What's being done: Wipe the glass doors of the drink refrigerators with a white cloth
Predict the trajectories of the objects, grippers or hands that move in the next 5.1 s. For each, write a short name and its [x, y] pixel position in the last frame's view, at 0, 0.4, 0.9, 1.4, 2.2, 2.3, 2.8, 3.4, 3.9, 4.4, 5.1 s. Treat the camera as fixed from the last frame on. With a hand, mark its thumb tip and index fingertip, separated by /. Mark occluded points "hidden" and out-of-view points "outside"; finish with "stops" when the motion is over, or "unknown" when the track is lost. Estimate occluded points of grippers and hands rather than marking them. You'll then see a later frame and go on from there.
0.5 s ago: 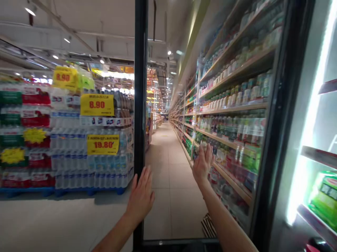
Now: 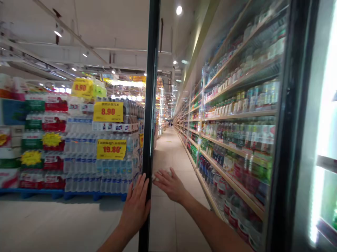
white cloth: [155, 178] [156, 144] [186, 156] [192, 178] [218, 172] [238, 175] [204, 181] [218, 180] [225, 172] [193, 166] [158, 159]
left hand: [146, 197]/[149, 179] [148, 193]/[151, 175] [160, 196]/[166, 178] [169, 200]/[177, 183] [193, 198]/[201, 183] [194, 197]/[201, 183] [194, 200]/[200, 184] [186, 204]/[190, 188] [168, 203]/[170, 186] [156, 203]/[160, 186] [143, 203]/[148, 184]
right hand: [160, 185]/[153, 181] [160, 154]/[153, 148] [188, 165]/[180, 159] [198, 187]/[189, 181] [219, 180]/[212, 171] [236, 182]/[233, 171] [206, 191]/[198, 183] [214, 193]/[211, 180] [219, 182]/[220, 170] [194, 177]/[188, 167] [162, 167]/[154, 162]

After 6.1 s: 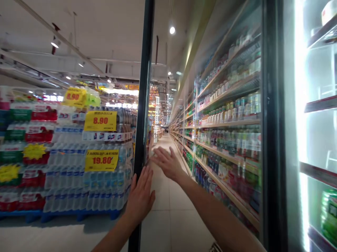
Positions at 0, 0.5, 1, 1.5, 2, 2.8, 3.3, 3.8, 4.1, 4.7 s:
white cloth: [154, 154] [212, 141] [235, 145] [250, 150] [193, 146] [185, 139] [176, 126] [195, 112] [172, 121] [243, 126]
left hand: [149, 188]/[153, 170] [161, 177]/[162, 161] [170, 170]/[169, 155] [170, 171]/[169, 155] [168, 173]/[168, 157] [163, 179]/[166, 164] [156, 176]/[158, 159] [155, 171]/[159, 153] [158, 164]/[160, 149] [167, 161]/[166, 146]
right hand: [159, 163]/[150, 159] [207, 150]/[211, 140] [229, 150]/[233, 142] [247, 154]/[248, 145] [199, 155]/[190, 149] [189, 148]/[181, 140] [176, 135]/[171, 124] [193, 121]/[190, 110] [175, 129]/[167, 120] [238, 130]/[241, 121]

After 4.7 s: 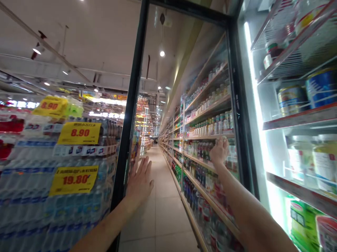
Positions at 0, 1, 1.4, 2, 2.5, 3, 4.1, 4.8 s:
white cloth: [221, 141] [195, 140] [213, 152] [181, 161] [208, 162] [194, 148] [126, 238] [158, 224]
left hand: [151, 178]/[151, 161] [158, 182]/[157, 166] [159, 187]/[162, 171] [157, 190]/[160, 174] [156, 205]/[160, 187] [145, 205]/[148, 185] [108, 236]/[114, 210] [133, 247]/[141, 220]
right hand: [217, 144]/[220, 135] [195, 151]/[191, 141] [211, 159]/[209, 150] [182, 172]/[175, 164] [203, 169]/[204, 159] [190, 159]/[189, 148] [134, 248]/[124, 246] [166, 231]/[155, 229]

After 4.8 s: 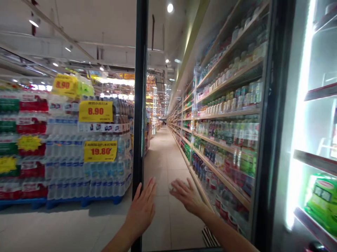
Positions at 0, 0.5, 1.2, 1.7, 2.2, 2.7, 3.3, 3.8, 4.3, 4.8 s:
white cloth: [173, 188] [195, 188] [212, 180] [242, 199] [253, 187] [259, 145] [257, 156] [240, 157] [200, 156] [204, 143]
left hand: [154, 201]/[159, 183] [165, 195]/[170, 179] [176, 196]/[181, 181] [180, 198]/[184, 183] [189, 193]/[193, 178] [188, 186]/[192, 172] [179, 180]/[182, 166] [173, 181]/[175, 167] [173, 181]/[175, 166] [164, 180]/[167, 164]
right hand: [180, 193]/[170, 191] [199, 197]/[190, 191] [213, 192]/[207, 180] [234, 201]/[240, 191] [246, 189]/[251, 180] [254, 151]/[254, 141] [249, 160]/[253, 150] [236, 163]/[236, 152] [202, 164]/[196, 154] [203, 153]/[202, 142]

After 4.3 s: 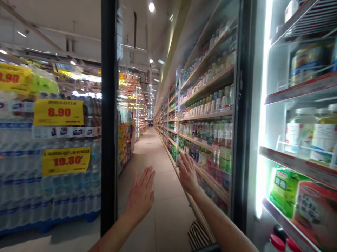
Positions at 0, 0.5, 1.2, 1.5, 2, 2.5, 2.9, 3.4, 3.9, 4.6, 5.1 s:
white cloth: [180, 159] [184, 145] [160, 157] [198, 142] [118, 191] [118, 197] [134, 166] [164, 138] [190, 131] [228, 136] [201, 122]
left hand: [152, 189]/[155, 172] [142, 190]/[145, 171] [132, 192]/[136, 173] [119, 198]/[124, 177] [87, 220]/[96, 193] [99, 208]/[104, 186] [111, 199]/[117, 177] [131, 180]/[135, 161] [139, 170]/[137, 153] [142, 170]/[137, 152] [139, 170]/[137, 153]
right hand: [183, 167]/[177, 158] [183, 156]/[182, 144] [165, 165]/[154, 158] [193, 148]/[200, 138] [125, 197]/[112, 196] [124, 205]/[114, 204] [139, 175]/[129, 171] [165, 150]/[158, 142] [190, 138]/[187, 128] [224, 141]/[228, 132] [200, 131]/[197, 125]

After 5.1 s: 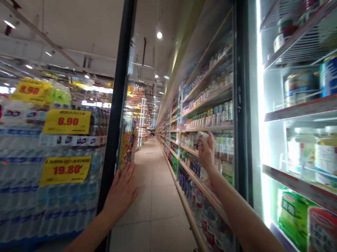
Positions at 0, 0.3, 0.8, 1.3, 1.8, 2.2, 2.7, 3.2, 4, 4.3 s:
white cloth: [202, 137] [230, 135] [215, 134] [148, 130] [171, 118] [128, 137] [165, 132] [217, 136] [221, 146] [177, 144]
left hand: [138, 185]/[138, 166] [139, 184]/[138, 166] [137, 186]/[138, 169] [136, 187]/[137, 168] [130, 186]/[135, 169] [107, 184]/[109, 165] [130, 175]/[133, 157] [137, 171]/[137, 154] stops
right hand: [202, 146]/[198, 139] [223, 137]/[228, 130] [210, 141]/[209, 132] [152, 145]/[144, 135] [166, 129]/[166, 118] [132, 150]/[123, 142] [163, 146]/[160, 135] [208, 141]/[213, 133] [214, 148]/[219, 141] [177, 156]/[173, 146]

